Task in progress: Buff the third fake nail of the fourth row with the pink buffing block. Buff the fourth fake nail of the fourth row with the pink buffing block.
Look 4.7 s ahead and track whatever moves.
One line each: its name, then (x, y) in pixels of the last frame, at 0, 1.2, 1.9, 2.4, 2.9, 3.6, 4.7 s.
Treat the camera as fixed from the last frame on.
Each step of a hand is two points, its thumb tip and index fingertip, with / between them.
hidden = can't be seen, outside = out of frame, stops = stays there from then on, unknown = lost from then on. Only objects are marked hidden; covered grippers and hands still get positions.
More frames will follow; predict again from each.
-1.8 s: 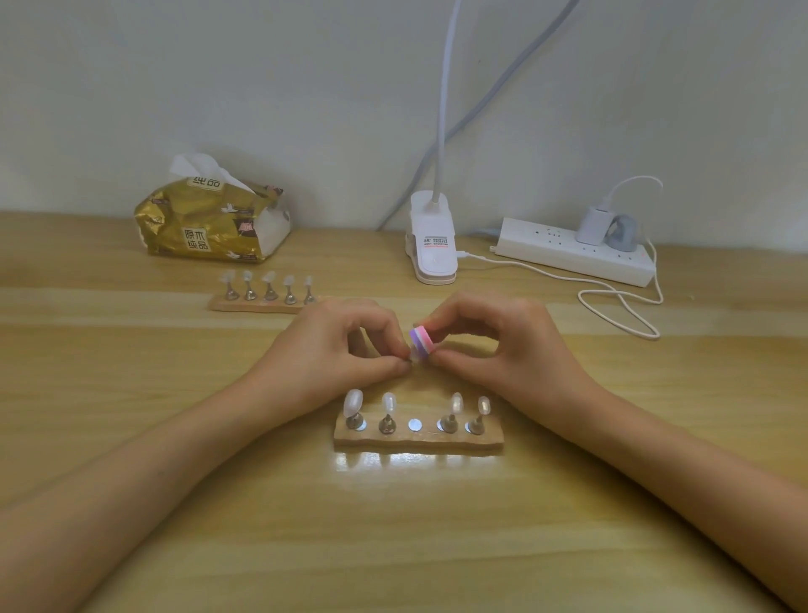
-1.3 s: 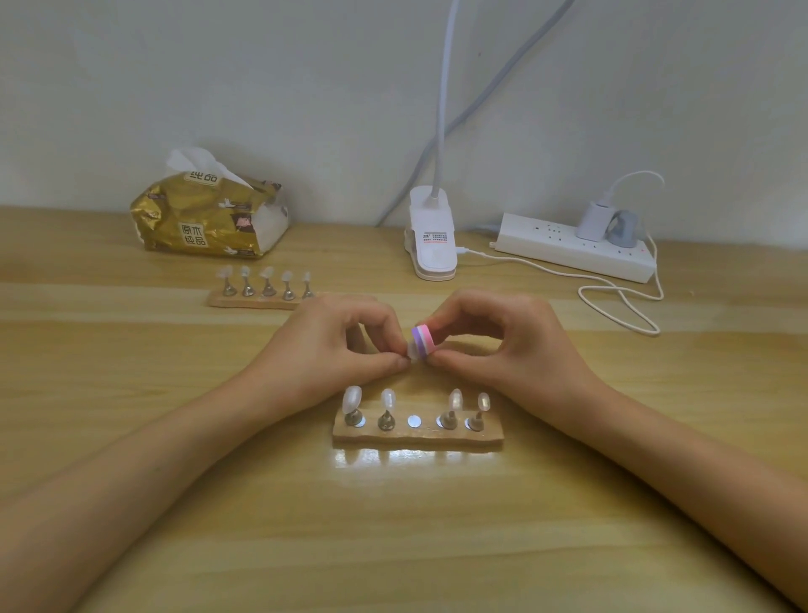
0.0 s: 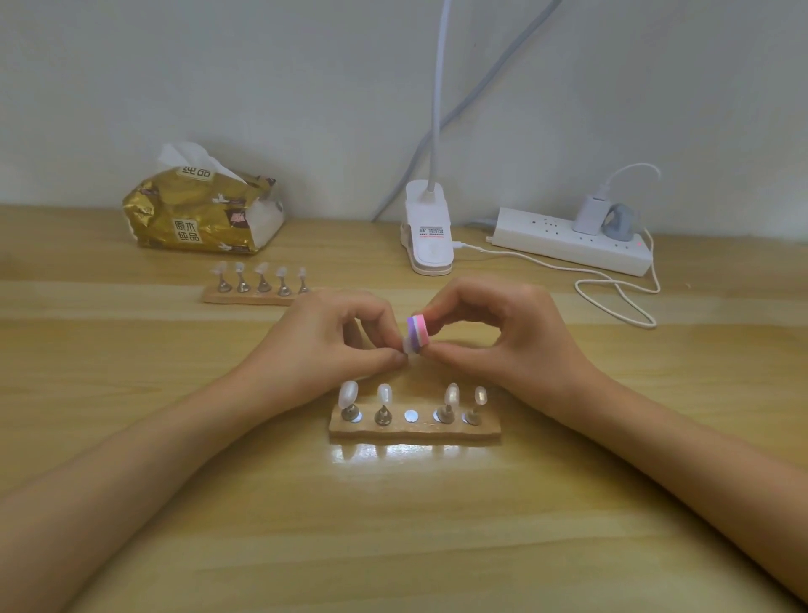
pink and purple buffing block: (418, 332) (409, 334) (419, 338) (430, 319) (427, 335) (431, 330) (435, 313)
fake nail on metal holder: (408, 349) (405, 353) (405, 350) (407, 353) (405, 349) (404, 348) (408, 398)
left hand: (406, 362)/(398, 358) (403, 360)/(392, 356) (406, 360)/(397, 358) (406, 365)/(398, 362) (407, 362)/(396, 358) (404, 361)/(401, 356) (457, 419)/(445, 393)
right hand: (419, 342)/(427, 329) (418, 343)/(418, 332) (423, 339)/(423, 336) (434, 329)/(431, 321) (435, 343)/(436, 336) (437, 336)/(438, 329) (442, 332)/(436, 308)

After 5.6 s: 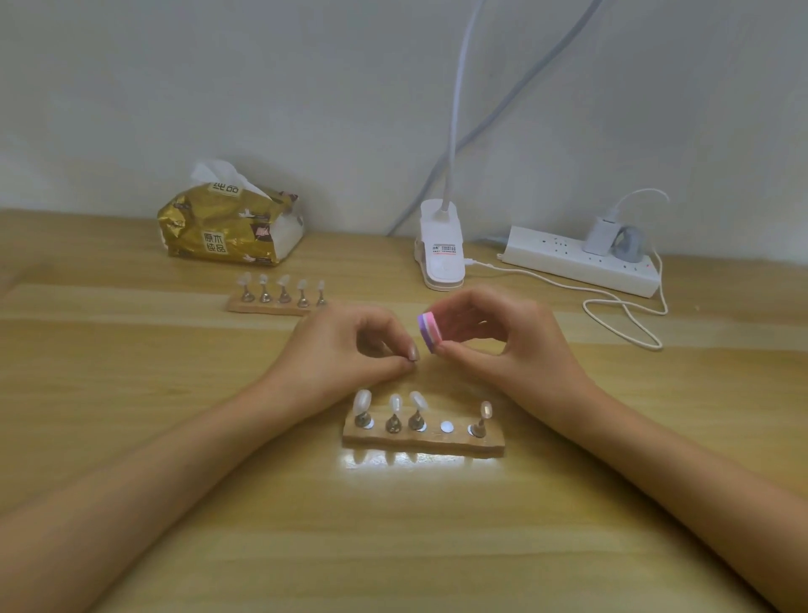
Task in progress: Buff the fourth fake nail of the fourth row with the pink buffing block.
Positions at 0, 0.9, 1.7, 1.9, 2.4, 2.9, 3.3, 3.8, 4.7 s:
pink and purple buffing block: (431, 331) (433, 335) (423, 340) (420, 342) (433, 335) (426, 348) stops
right hand: (434, 344)/(430, 326) (433, 345)/(436, 337) (433, 347)/(432, 337) (431, 346)/(432, 336) (434, 345)/(437, 335) (430, 352)/(435, 342) (431, 353)/(439, 343) (429, 353)/(436, 343) (432, 359)/(439, 349)

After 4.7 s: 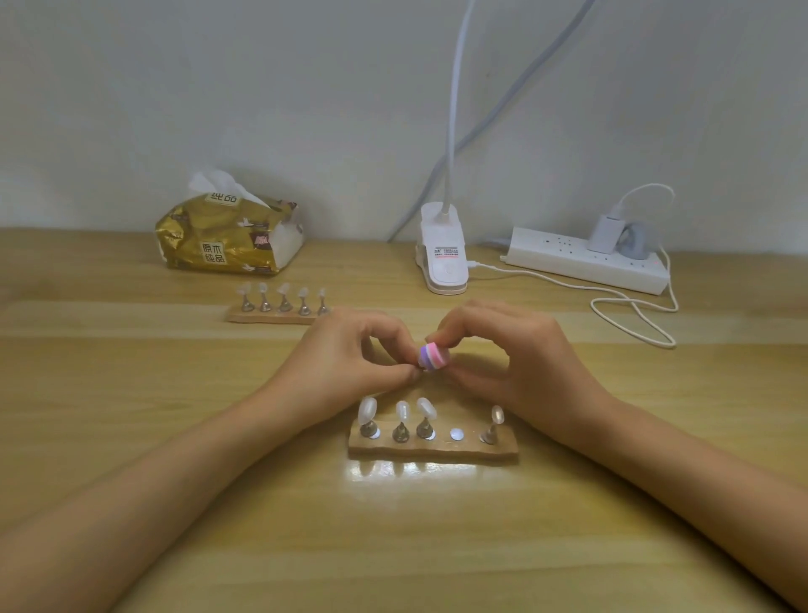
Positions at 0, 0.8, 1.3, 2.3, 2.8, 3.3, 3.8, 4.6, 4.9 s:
pink and purple buffing block: (433, 356) (431, 345) (425, 350) (435, 353) (434, 354) (443, 339) (444, 340) (445, 337) (434, 353)
right hand: (438, 363)/(445, 353) (437, 352)/(435, 342) (439, 355)/(430, 341) (438, 356)/(446, 350) (439, 356)/(447, 351) (447, 353)/(445, 337) (448, 357)/(443, 337) (450, 349)/(444, 331) (434, 355)/(435, 348)

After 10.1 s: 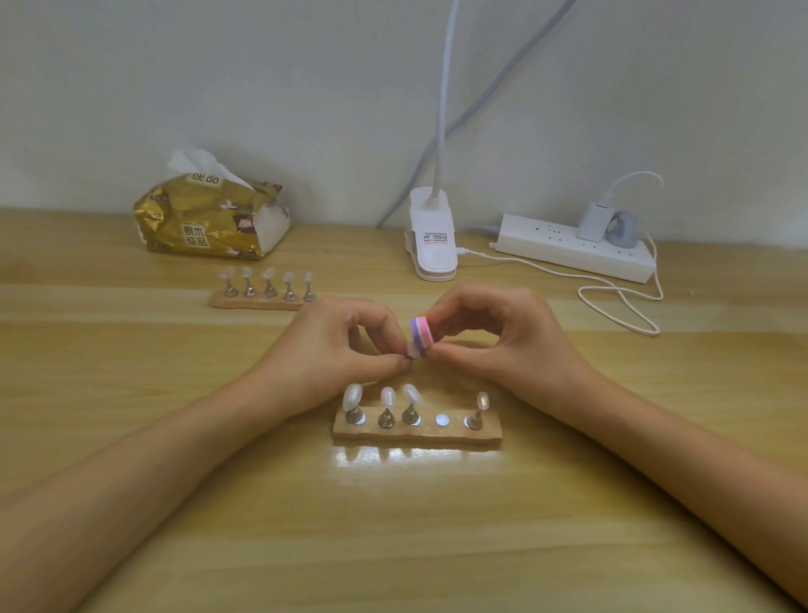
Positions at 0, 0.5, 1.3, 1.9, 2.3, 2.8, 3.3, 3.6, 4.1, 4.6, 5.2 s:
pink and purple buffing block: (422, 334) (412, 332) (427, 343) (420, 351) (435, 332) (438, 325) (422, 357) (434, 353) (438, 333) (437, 338) (433, 328)
fake nail on metal holder: (412, 353) (411, 353) (413, 353) (407, 359) (410, 353) (412, 358) (406, 364) (411, 356) (412, 337) (444, 406) (445, 401)
left hand: (410, 371)/(408, 363) (409, 368)/(409, 360) (413, 368)/(405, 363) (414, 366)/(404, 363) (406, 367)/(414, 361) (408, 369)/(414, 359) (413, 369)/(405, 363) (407, 371)/(402, 363) (435, 365)/(427, 350) (469, 425)/(444, 403) (490, 424)/(485, 400)
right hand: (423, 345)/(425, 331) (423, 342)/(416, 325) (427, 348)/(433, 341) (428, 355)/(432, 348) (434, 338)/(442, 333) (438, 342)/(437, 310) (428, 358)/(427, 350) (437, 354)/(443, 350) (439, 341)/(444, 333) stops

